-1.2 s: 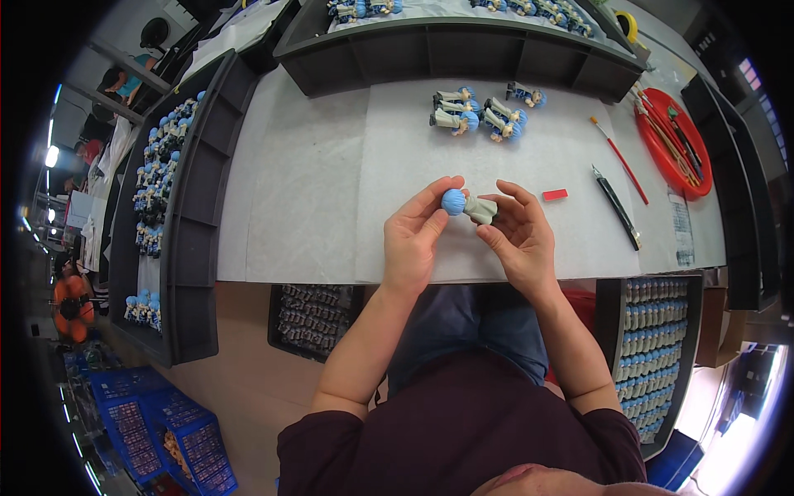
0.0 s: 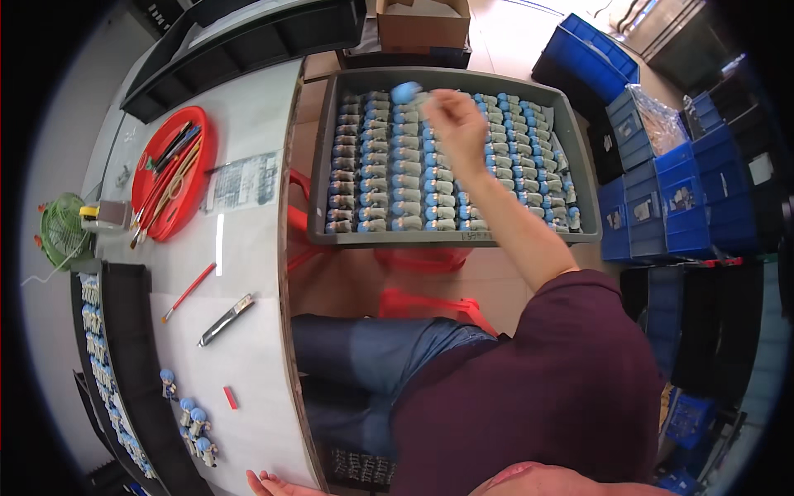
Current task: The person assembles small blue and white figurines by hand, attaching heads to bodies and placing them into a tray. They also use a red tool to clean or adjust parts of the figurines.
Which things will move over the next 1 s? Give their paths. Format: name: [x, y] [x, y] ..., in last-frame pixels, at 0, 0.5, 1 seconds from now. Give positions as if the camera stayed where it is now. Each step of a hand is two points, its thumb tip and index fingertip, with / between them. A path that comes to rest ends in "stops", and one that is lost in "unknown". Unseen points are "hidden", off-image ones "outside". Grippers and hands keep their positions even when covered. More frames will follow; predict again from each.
left hand: [262, 483]/[252, 475] [257, 478]/[244, 472] [272, 458]/[262, 455]
right hand: [428, 110]/[433, 100] [547, 130]/[552, 131] [409, 81]/[399, 78]

